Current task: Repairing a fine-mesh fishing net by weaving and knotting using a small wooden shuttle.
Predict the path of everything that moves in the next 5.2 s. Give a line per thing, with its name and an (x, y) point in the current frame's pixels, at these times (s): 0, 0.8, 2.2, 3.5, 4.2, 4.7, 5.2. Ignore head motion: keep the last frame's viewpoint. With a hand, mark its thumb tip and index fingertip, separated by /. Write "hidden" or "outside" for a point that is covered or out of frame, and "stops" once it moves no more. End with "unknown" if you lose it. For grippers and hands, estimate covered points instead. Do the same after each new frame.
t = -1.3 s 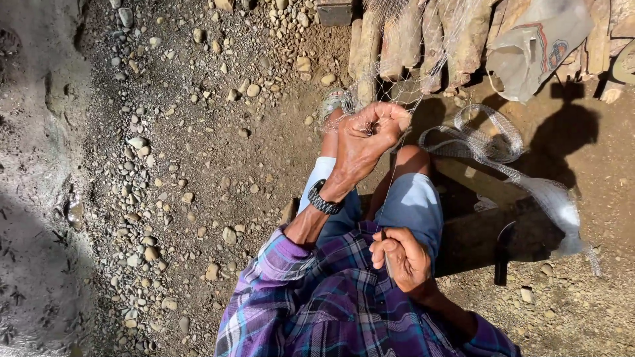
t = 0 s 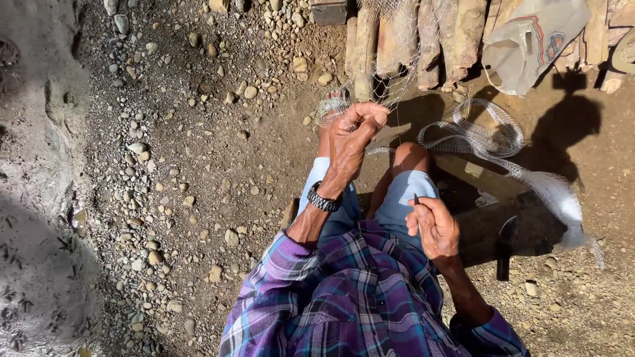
small wooden netting shuttle: (417, 208) hidden (395, 101) (466, 106) (427, 142) (412, 201) (403, 237)
fine-mesh fishing net: (393, 77) (402, 83) (381, 76) (391, 65) (384, 68) (388, 72) (387, 76)
left hand: (384, 117)/(386, 111) (401, 140)/(401, 133) (383, 120)/(387, 116) (394, 110)/(393, 111) (380, 112)/(389, 109) (384, 119)/(390, 121) (390, 123)/(391, 114)
right hand: (418, 210)/(409, 205) (351, 262)/(343, 237) (408, 96)/(400, 91) (434, 152)/(419, 143) (404, 187)/(397, 182) (369, 269)/(363, 256) (395, 228)/(397, 217)

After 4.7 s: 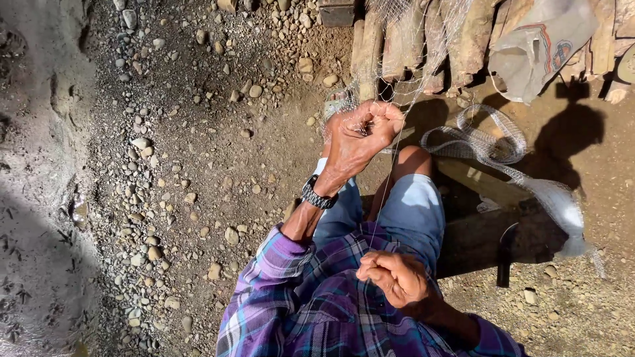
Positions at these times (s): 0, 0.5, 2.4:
small wooden netting shuttle: (418, 206) (407, 242) (586, 239)
left hand: (393, 123)/(399, 126) (399, 128)/(399, 119) (398, 131)/(392, 112)
right hand: (372, 272)/(366, 259) (399, 232)/(401, 221) outside

